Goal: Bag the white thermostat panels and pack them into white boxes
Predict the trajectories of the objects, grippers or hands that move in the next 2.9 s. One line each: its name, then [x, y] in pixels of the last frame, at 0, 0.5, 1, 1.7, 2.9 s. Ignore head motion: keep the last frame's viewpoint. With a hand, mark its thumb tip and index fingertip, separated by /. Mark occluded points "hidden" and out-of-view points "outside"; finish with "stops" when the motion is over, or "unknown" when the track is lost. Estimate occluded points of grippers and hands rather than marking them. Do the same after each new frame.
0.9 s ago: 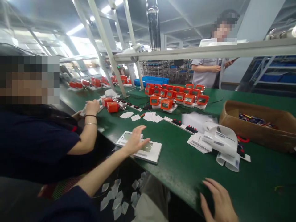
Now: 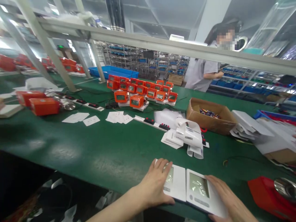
white instruction booklet: [171, 139] [171, 139] [171, 139] [169, 137] [179, 159]
left hand: [172, 206]/[172, 165] [161, 160]/[161, 149] [159, 156]/[161, 154] [163, 134]/[165, 138] [176, 155]/[176, 153]
right hand: [216, 209]/[206, 179] [188, 164]/[183, 155] [174, 143]/[177, 140] [178, 144]/[177, 144] outside/[207, 183]

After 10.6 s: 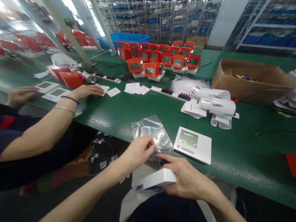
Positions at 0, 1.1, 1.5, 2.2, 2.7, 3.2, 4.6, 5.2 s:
white thermostat panel: [156, 181] [172, 172] [170, 167] [167, 163] [167, 160] [165, 160] [167, 155] [168, 151]
clear plastic bag: [151, 134] [145, 136] [137, 138] [136, 134] [139, 134] [135, 133] [142, 125] [141, 125]
left hand: [154, 146]/[153, 149] [150, 157]/[151, 158] [144, 162]/[148, 158] [148, 155]/[148, 159] [152, 151]/[153, 154] [153, 142]/[154, 142] [158, 142]/[160, 143] [155, 145]/[156, 149]
right hand: [167, 192]/[159, 185] [181, 168]/[175, 163] [178, 164]/[176, 160] [172, 164]/[172, 160] [168, 162]/[168, 160] [164, 161]/[165, 158] [167, 158]/[170, 151] [168, 155]/[172, 148]

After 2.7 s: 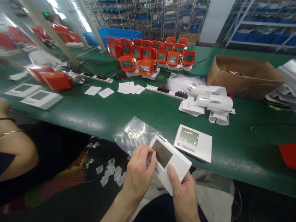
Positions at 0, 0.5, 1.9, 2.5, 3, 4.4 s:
white thermostat panel: [169, 162] [167, 162] [168, 157] [169, 153] [170, 150] [173, 147]
clear plastic bag: [137, 137] [133, 136] [141, 128] [139, 128] [144, 128] [167, 133]
left hand: [153, 155]/[154, 158] [153, 145]/[154, 144] [158, 145]/[161, 146] [156, 148]/[158, 152] [162, 149]/[162, 156] [176, 158]/[180, 157]
right hand: [170, 165]/[169, 161] [167, 164]/[167, 160] [169, 161]/[171, 153] [170, 157]/[173, 148] [175, 155]/[176, 147] [181, 160]/[177, 143]

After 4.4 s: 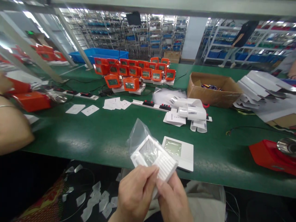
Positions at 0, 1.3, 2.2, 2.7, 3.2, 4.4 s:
white thermostat panel: [154, 162] [202, 156] [214, 158] [219, 158] stops
clear plastic bag: [147, 148] [208, 154] [223, 158] [229, 160] stops
left hand: [155, 173]/[158, 171] [243, 175]/[247, 177] [159, 118]/[159, 117] [168, 126]/[169, 121] [176, 171]/[179, 140] [171, 170]/[171, 140]
right hand: [160, 174]/[160, 157] [215, 168]/[211, 146] unknown

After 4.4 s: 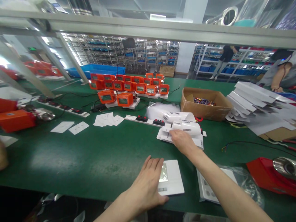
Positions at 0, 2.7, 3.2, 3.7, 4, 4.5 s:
white thermostat panel: [167, 178] [161, 177] stops
clear plastic bag: hidden [158, 89] [169, 153] [161, 187] [163, 177] [122, 152]
left hand: [164, 203]/[165, 162] [150, 93]/[147, 93] [148, 160]/[150, 157] [141, 153]/[147, 156] [137, 162]/[144, 173] [127, 162]/[119, 170]

